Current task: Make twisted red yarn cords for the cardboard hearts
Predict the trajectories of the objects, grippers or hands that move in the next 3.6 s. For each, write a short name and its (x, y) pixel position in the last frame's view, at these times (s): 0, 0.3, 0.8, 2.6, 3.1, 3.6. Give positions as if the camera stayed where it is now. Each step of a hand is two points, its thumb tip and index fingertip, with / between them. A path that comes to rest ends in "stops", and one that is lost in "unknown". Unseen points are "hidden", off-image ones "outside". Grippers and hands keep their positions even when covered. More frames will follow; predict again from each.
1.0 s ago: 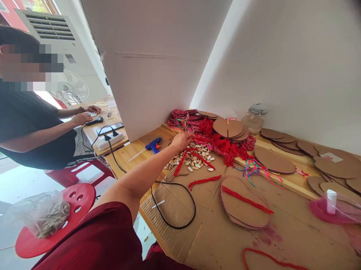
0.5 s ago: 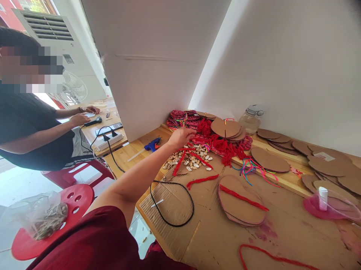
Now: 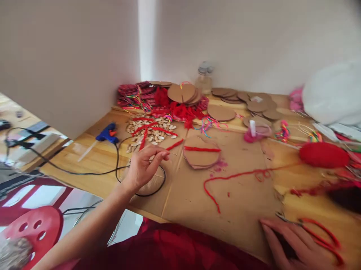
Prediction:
left hand: (165, 153)/(169, 156) (194, 186)/(199, 183) (218, 212)/(223, 213) (214, 203)/(221, 199) (217, 206)/(220, 200) (211, 195)/(216, 190)

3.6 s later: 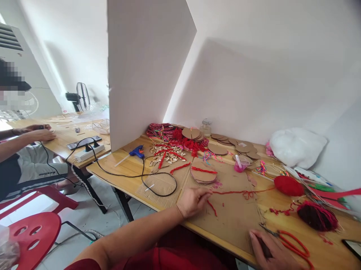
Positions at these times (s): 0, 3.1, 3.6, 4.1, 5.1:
left hand: (209, 193)/(213, 193) (211, 200)/(209, 199) (211, 199)/(209, 199) (210, 198)/(209, 200) (206, 199)/(206, 200)

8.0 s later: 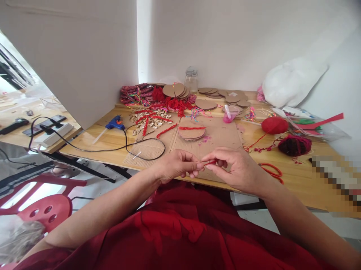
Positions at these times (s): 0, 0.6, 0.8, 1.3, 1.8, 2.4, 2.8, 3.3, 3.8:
long red yarn strand: (248, 148) (258, 142) (261, 139) (262, 137) (257, 140) (258, 141) (258, 140) (263, 139) (264, 139)
left hand: (207, 167)/(203, 171) (200, 151)/(198, 165) (204, 155)/(205, 157) (219, 157)/(217, 155) (220, 158)/(214, 160) (214, 154)/(213, 160) (212, 147)/(207, 161) (210, 141)/(205, 159) (200, 137)/(201, 156)
right hand: (210, 165)/(204, 165) (218, 160)/(216, 163) (223, 152)/(220, 155) (228, 152)/(224, 152) (221, 156)/(217, 151) (222, 157)/(220, 158) (221, 158)/(220, 160) (224, 156)/(221, 159) (221, 152)/(218, 156)

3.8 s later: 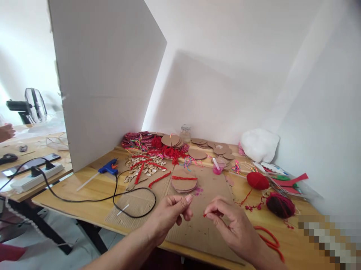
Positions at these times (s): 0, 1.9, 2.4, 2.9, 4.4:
long red yarn strand: (244, 201) (223, 200) (230, 205) (235, 202) (233, 198)
right hand: (210, 213)/(208, 217) (192, 200)/(188, 204) (192, 203)/(189, 205) (197, 198)/(194, 200) (206, 204)/(202, 206)

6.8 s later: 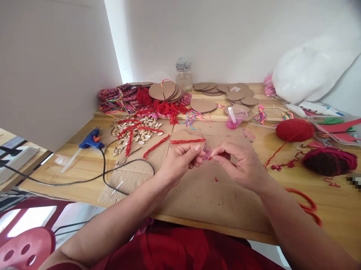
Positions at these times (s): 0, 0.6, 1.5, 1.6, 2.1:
long red yarn strand: (269, 160) (252, 154) (250, 159) stops
left hand: (204, 146)/(206, 155) (202, 147)/(204, 156) (208, 156)/(209, 164) (210, 158)/(210, 164) (212, 163)/(209, 166)

